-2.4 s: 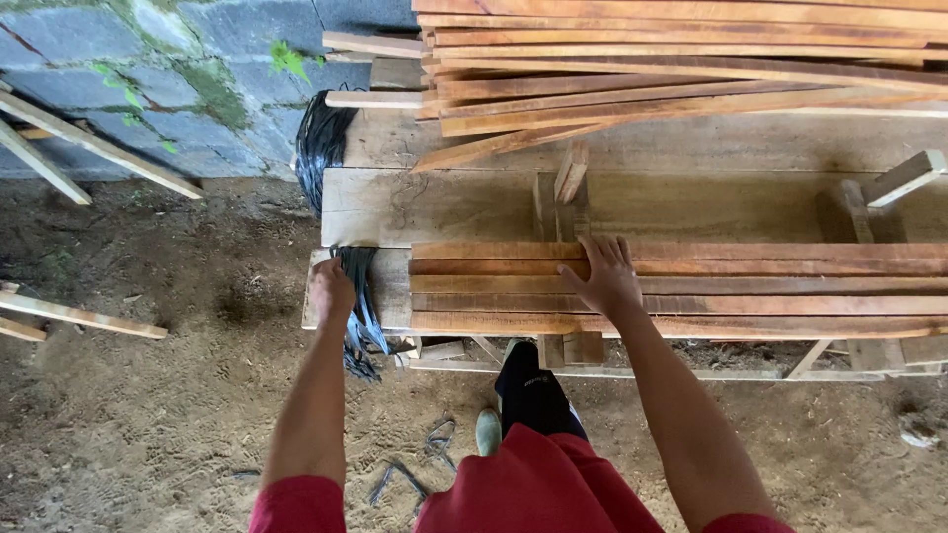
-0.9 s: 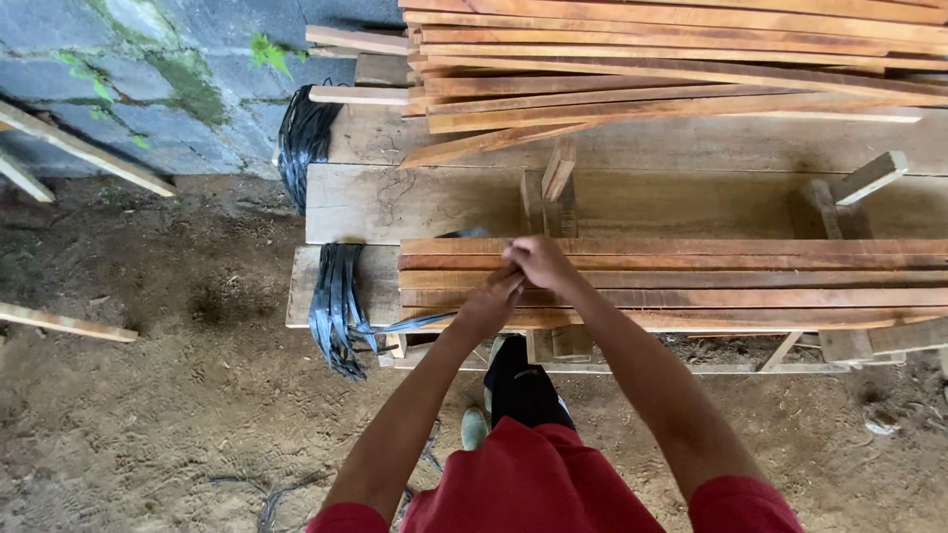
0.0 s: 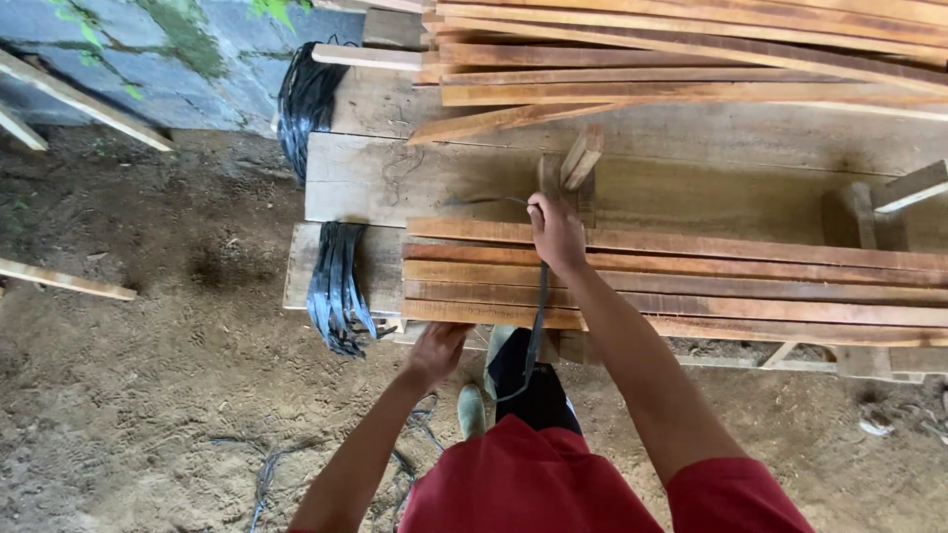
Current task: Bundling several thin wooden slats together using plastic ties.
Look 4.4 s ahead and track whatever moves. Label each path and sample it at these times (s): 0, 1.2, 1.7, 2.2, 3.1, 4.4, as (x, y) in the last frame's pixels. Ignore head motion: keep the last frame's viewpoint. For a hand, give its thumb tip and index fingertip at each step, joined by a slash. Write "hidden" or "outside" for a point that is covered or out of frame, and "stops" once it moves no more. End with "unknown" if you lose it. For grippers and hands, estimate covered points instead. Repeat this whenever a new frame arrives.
black plastic tie: (542, 289) (535, 284) (531, 289) (520, 294) (534, 298) (520, 230)
left hand: (466, 337)/(474, 329) (494, 319)/(505, 300) (493, 329)/(511, 298) (496, 362)/(523, 346) (507, 348)/(527, 330) (526, 181)/(529, 189)
right hand: (532, 207)/(530, 204) (502, 210)/(510, 223) (527, 265)/(524, 252) (510, 270)/(507, 267) (531, 286)/(527, 271) (524, 164)/(513, 174)

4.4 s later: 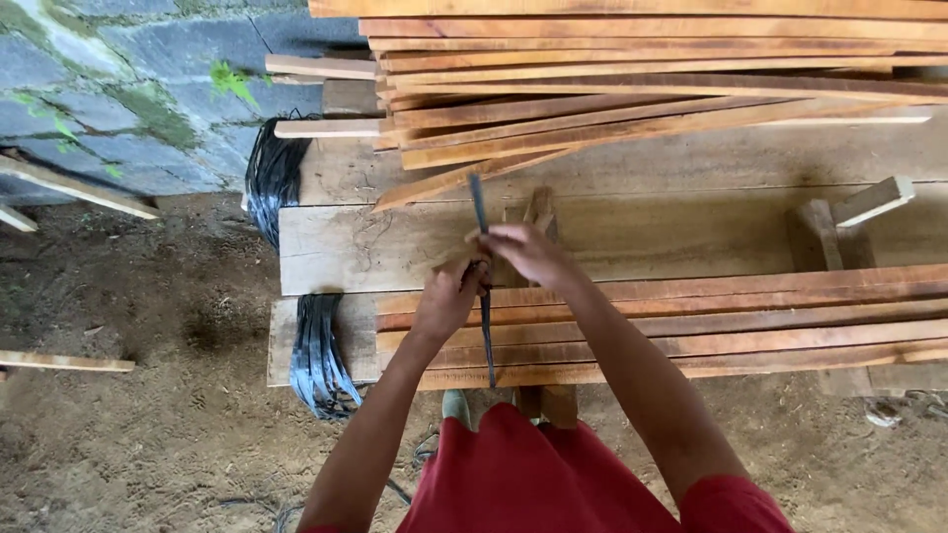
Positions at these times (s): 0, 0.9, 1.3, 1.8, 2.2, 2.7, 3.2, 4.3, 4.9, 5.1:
black plastic tie: (486, 303) (499, 292) (482, 325) (490, 318) (493, 315) (491, 300) (484, 308) (490, 323) (487, 313) (484, 312)
left hand: (484, 258)/(489, 263) (485, 280)/(475, 280) (479, 293)/(488, 304) (478, 295)/(499, 309) (470, 272)/(487, 276) (430, 272)/(441, 273) (462, 276)/(469, 302) (472, 315)/(480, 312) (480, 315)/(475, 308) (467, 280)/(477, 291)
right hand: (482, 238)/(474, 246) (491, 241)/(491, 251) (500, 302)/(497, 308) (511, 285)/(499, 279) (505, 284)/(497, 284) (531, 288)/(511, 277) (479, 230)/(486, 241) (469, 248)/(474, 260) (484, 243)/(482, 258) (484, 243)/(485, 256)

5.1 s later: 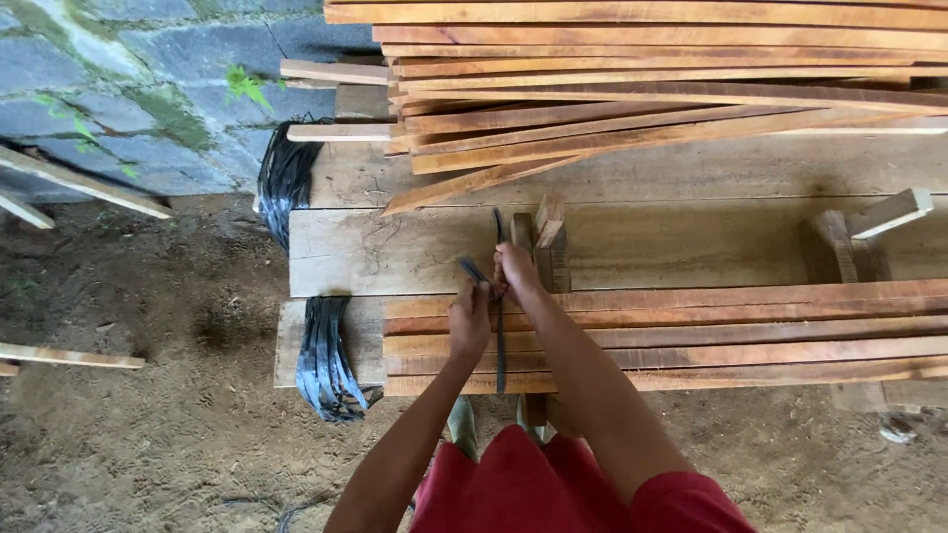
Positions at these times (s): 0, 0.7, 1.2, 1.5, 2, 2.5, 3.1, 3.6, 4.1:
black plastic tie: (499, 315) (500, 327) (499, 330) (493, 325) (498, 326) (508, 342) (503, 331) (500, 344) (492, 339)
left hand: (485, 282)/(494, 293) (481, 273)/(494, 292) (466, 273)/(478, 288) (470, 287)/(481, 298) (490, 295)/(497, 312) (492, 323)/(493, 309) (487, 306)/(499, 324) (477, 311)/(488, 316) (477, 323)/(468, 311)
right hand: (500, 246)/(501, 260) (471, 259)/(484, 271) (479, 279)/(492, 284) (473, 244)/(487, 254) (466, 261)/(475, 274) (478, 253)/(490, 267) (471, 268)/(478, 284) (467, 263)/(480, 277) (467, 264)/(473, 277)

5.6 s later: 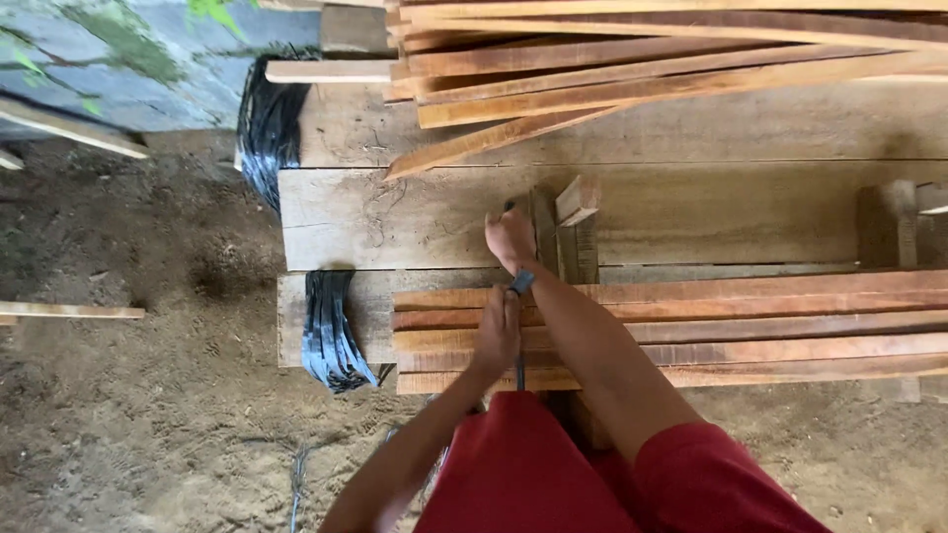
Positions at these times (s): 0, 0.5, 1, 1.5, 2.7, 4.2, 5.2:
left hand: (517, 299)/(520, 310) (508, 257)/(504, 273) (501, 260)/(502, 254) (506, 266)/(500, 277) (522, 280)/(515, 265) (514, 280)/(498, 265) (517, 281)/(505, 275)
right hand: (489, 228)/(501, 236) (548, 237)/(544, 262) (515, 308)/(513, 301) (507, 291)/(517, 297) (512, 238)/(510, 263) (523, 286)/(516, 272) (514, 268)/(527, 269)

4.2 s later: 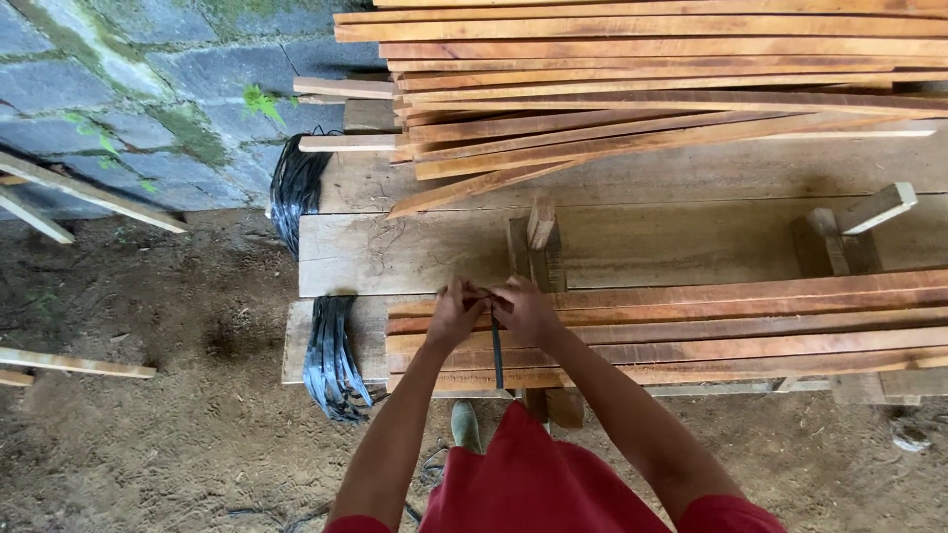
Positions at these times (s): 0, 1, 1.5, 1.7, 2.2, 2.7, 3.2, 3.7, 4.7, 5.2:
left hand: (493, 305)/(478, 292) (494, 303)/(482, 299) (496, 307)/(490, 302) (494, 305)/(489, 302) (494, 316)/(487, 324) (497, 312)/(490, 323) (457, 306)/(447, 302) (455, 302)/(444, 304) (371, 348)/(371, 349) (343, 339)/(322, 331)
right hand: (496, 304)/(491, 294) (494, 297)/(505, 298) (489, 288)/(502, 296) (492, 289)/(501, 294) (490, 269)/(492, 271) (485, 270)/(484, 263) (549, 287)/(567, 288) (558, 297)/(575, 301) (551, 322)/(572, 291) (553, 322)/(573, 291)

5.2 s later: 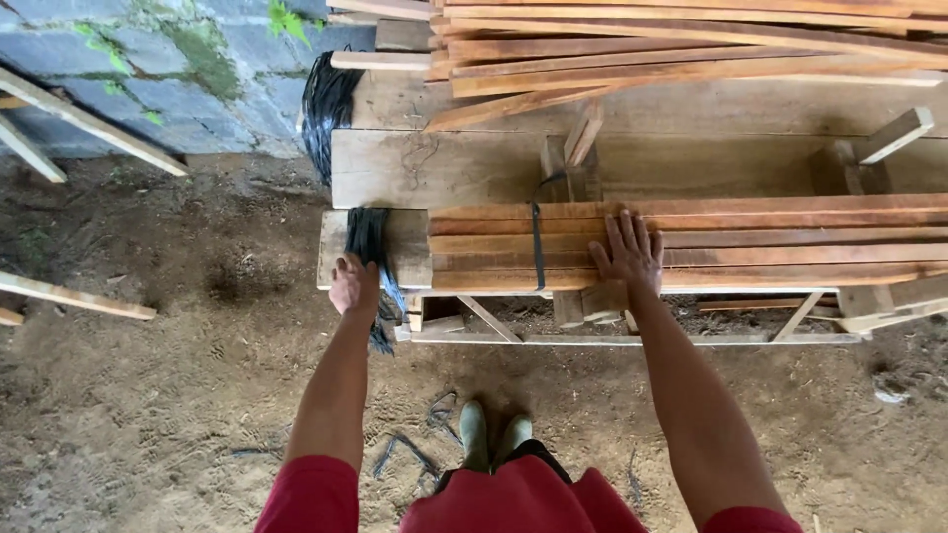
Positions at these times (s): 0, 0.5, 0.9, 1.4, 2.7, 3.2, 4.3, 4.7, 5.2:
black plastic tie: hidden (354, 263) (416, 263) (659, 194) (791, 202) (817, 216) (770, 235) (765, 238) (788, 253)
left hand: (372, 265)/(349, 258) (352, 254)/(350, 258) (413, 210)/(412, 212) (665, 236)/(658, 230) (760, 249)/(750, 235) (786, 261)/(791, 244) (744, 309)/(743, 295) (752, 318)/(758, 295) (806, 320)/(820, 302)
right hand: (592, 242)/(610, 214) (591, 242)/(609, 215) (585, 247)/(601, 218) (675, 216)/(643, 244) (804, 215)/(797, 204) (829, 200)/(826, 183) (782, 206)/(786, 224) (798, 188)/(799, 205) (811, 251)/(794, 224)

